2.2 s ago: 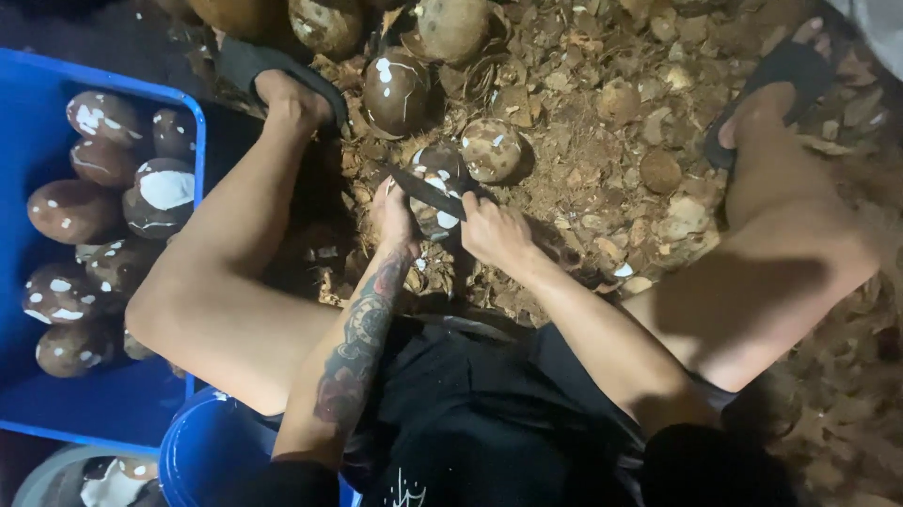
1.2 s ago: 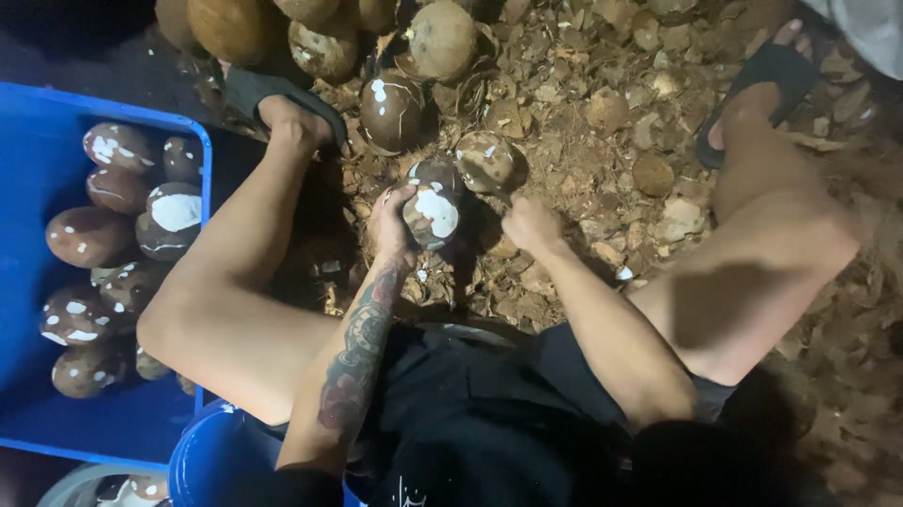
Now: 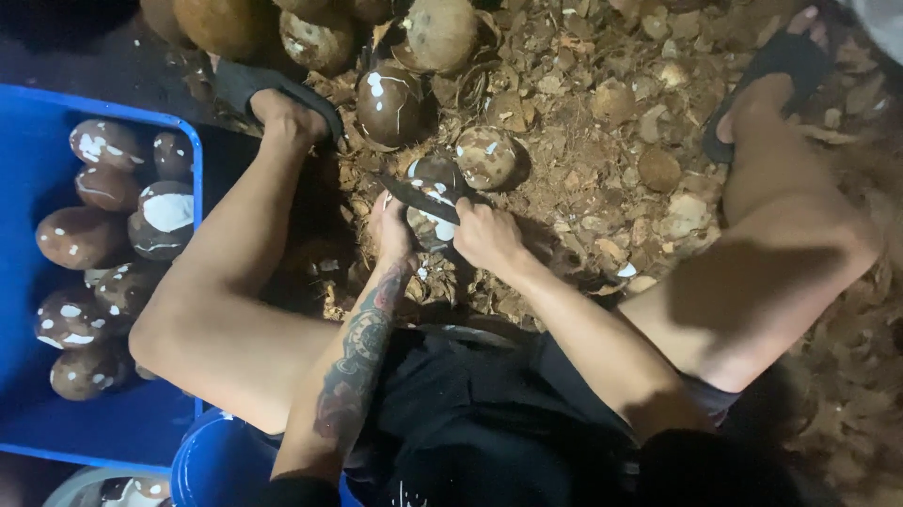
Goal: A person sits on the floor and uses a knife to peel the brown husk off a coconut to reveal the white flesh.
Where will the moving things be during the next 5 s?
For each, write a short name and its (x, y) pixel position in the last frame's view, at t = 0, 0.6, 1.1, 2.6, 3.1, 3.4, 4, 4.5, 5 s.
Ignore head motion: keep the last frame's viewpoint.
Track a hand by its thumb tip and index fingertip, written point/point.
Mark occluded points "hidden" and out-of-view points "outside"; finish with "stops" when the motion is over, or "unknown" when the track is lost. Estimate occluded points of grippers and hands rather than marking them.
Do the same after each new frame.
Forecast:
partly peeled coconut: (432, 221) (430, 215) (429, 218) (423, 217) (428, 215) (420, 213) stops
dark-bladed knife: (422, 200) (481, 187) (416, 196) (416, 204) (442, 200) (475, 186) (440, 185) (418, 203) (427, 202)
left hand: (413, 187)/(404, 176) (415, 185)/(404, 180) (407, 189)/(398, 175) (399, 181)/(399, 179) (408, 186)/(399, 180) (409, 180)/(405, 181) (418, 185)/(389, 178) (397, 194)/(390, 177) (444, 223)/(383, 172)
right hand: (455, 232)/(461, 217) (503, 224)/(508, 228) (456, 229)/(456, 221) (460, 230)/(457, 220) (473, 229)/(470, 214) (491, 243)/(490, 240) (453, 231)/(459, 216) (458, 228)/(456, 217) (459, 231)/(459, 226)

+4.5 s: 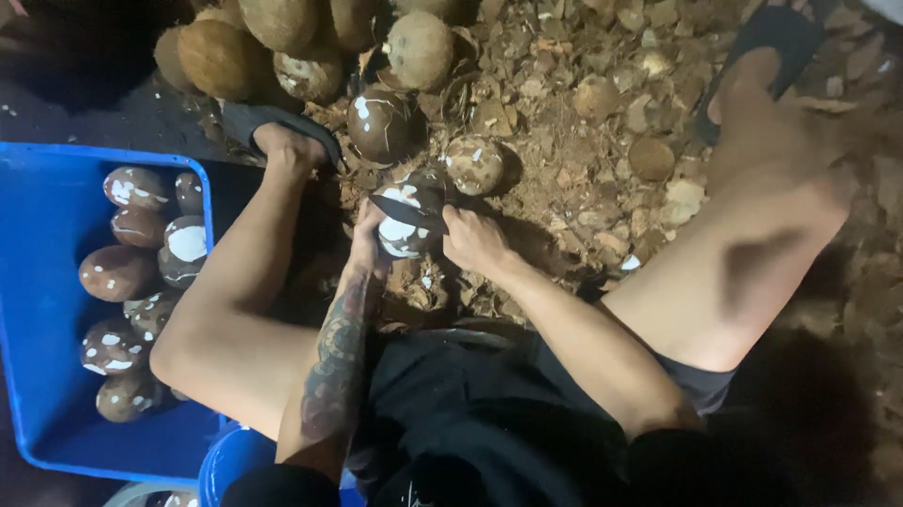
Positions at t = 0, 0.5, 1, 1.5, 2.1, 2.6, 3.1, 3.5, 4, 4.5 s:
dark-bladed knife: (409, 214) (420, 212) (411, 230) (439, 218) (413, 223) (481, 201) (415, 224) (436, 215) (482, 196) (423, 200)
left hand: (387, 207)/(382, 192) (432, 230)/(371, 188) (439, 246)/(400, 194) (437, 238)/(395, 190) (440, 244)/(404, 191) (440, 246)/(405, 192) (436, 235)/(402, 184) (434, 228)/(401, 188) (427, 220)/(383, 187) (410, 207)/(384, 189)
right hand: (449, 234)/(447, 224) (453, 237)/(454, 233) (461, 241)/(456, 228) (475, 235)/(474, 226) (459, 238)/(458, 222) (507, 241)/(514, 242) (461, 239)/(460, 229) (471, 236)/(472, 222) (514, 240)/(511, 243) (455, 244)/(459, 238)

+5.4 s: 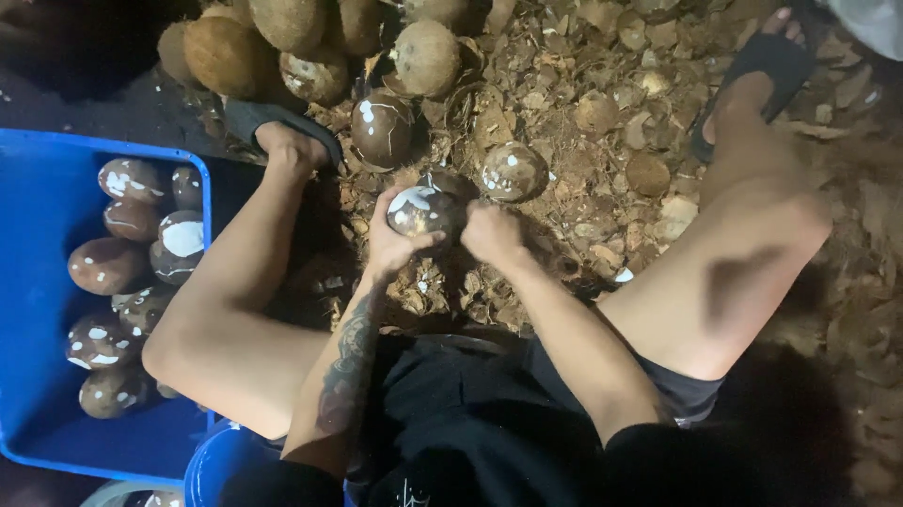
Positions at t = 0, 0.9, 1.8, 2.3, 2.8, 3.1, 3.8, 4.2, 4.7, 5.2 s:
dark-bladed knife: (454, 211) (467, 190) (488, 188) (433, 214) (475, 212) (481, 193) (477, 195) (462, 198) (414, 223) (438, 219)
right hand: (473, 234)/(475, 228) (492, 228)/(495, 226) (516, 234)/(518, 237) (475, 233)/(475, 222) (498, 239)/(499, 233) (499, 237)/(499, 234) (501, 241)/(497, 239) (477, 234)/(480, 229) (466, 240)/(464, 227) (480, 235)/(481, 223)

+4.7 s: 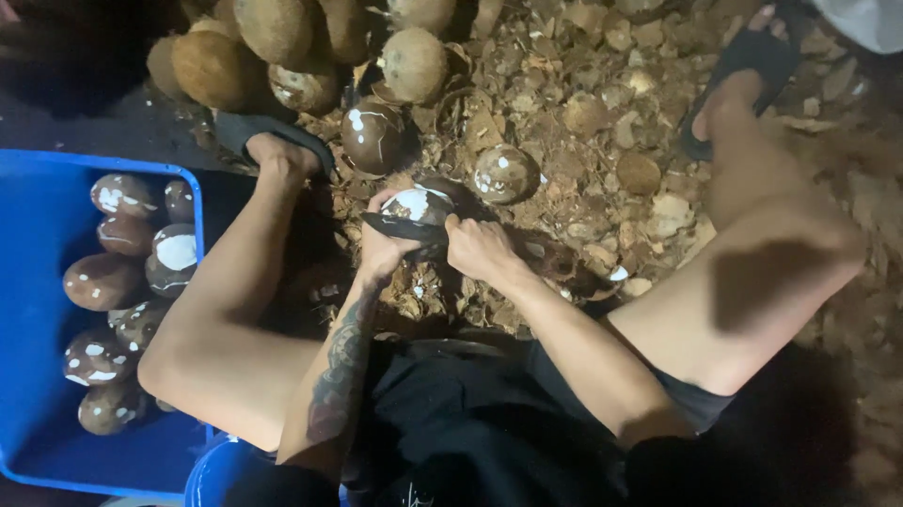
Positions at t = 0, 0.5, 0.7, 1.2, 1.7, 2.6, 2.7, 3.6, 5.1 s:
dark-bladed knife: (406, 228) (430, 224) (454, 221) (486, 187) (421, 207) (491, 191) (466, 190) (473, 197) (503, 193)
right hand: (458, 244)/(456, 230) (473, 238)/(473, 227) (491, 243)/(492, 233) (496, 241)/(502, 240) (462, 248)/(458, 224) (517, 232)/(520, 232) (491, 232)/(491, 230) (503, 231)/(504, 230) (506, 252)/(510, 252)

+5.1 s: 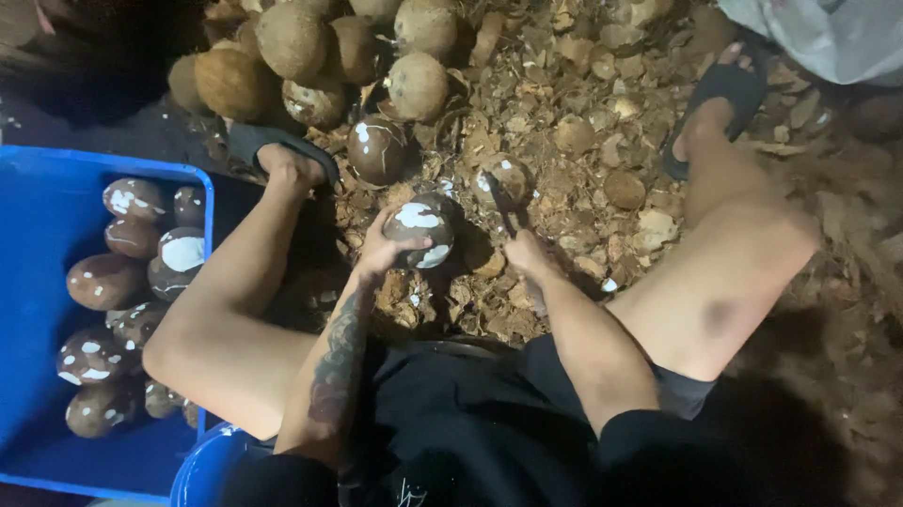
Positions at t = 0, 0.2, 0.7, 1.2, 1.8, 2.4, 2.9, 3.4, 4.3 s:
partly peeled coconut: (419, 232) (424, 232) (424, 228) (419, 230) (417, 216) (422, 220) (420, 220) (414, 222) (409, 217)
dark-bladed knife: (499, 203) (435, 211) (415, 221) (494, 209) (404, 226) (429, 224) (438, 216) (429, 225) (399, 229)
left hand: (434, 243)/(405, 206) (442, 244)/(410, 205) (453, 240)/(423, 206) (440, 251)/(408, 208) (438, 239)/(397, 191) (444, 243)/(407, 197) (439, 240)/(403, 197) (433, 238)/(400, 196) (431, 241)/(391, 189)
right hand: (502, 258)/(505, 260) (470, 243)/(470, 235) (459, 243)/(461, 229) (514, 247)/(518, 252) (453, 244)/(450, 231) (473, 241)/(471, 227) (475, 249)/(473, 239) (465, 243)/(464, 230) (444, 250)/(445, 234)

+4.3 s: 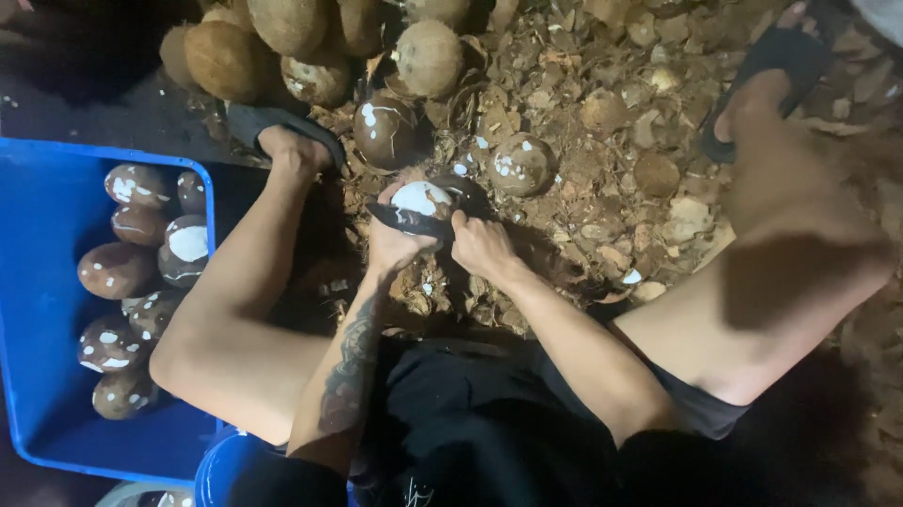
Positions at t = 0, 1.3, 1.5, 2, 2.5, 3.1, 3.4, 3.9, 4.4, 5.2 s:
partly peeled coconut: (420, 211) (433, 214) (433, 217) (436, 216) (433, 220) (438, 219) (437, 221) (438, 224) (431, 215) (433, 218)
dark-bladed knife: (411, 221) (441, 219) (491, 199) (422, 215) (501, 192) (437, 210) (499, 193) (456, 194) (422, 214) (458, 200)
left hand: (444, 238)/(401, 180) (460, 237)/(419, 188) (456, 235)/(415, 187) (460, 237)/(419, 190) (455, 246)/(418, 195) (456, 242)/(422, 189) (454, 250)/(420, 194) (455, 255)/(425, 193) (449, 229)/(410, 190) (457, 232)/(418, 191)
right hand: (458, 244)/(459, 225) (489, 236)/(488, 214) (519, 235)/(520, 231) (475, 237)/(471, 216) (520, 230)/(528, 231) (483, 230)/(479, 219) (522, 231)/(526, 233) (486, 229)/(487, 229) (467, 238)/(468, 224) (483, 236)/(485, 229)

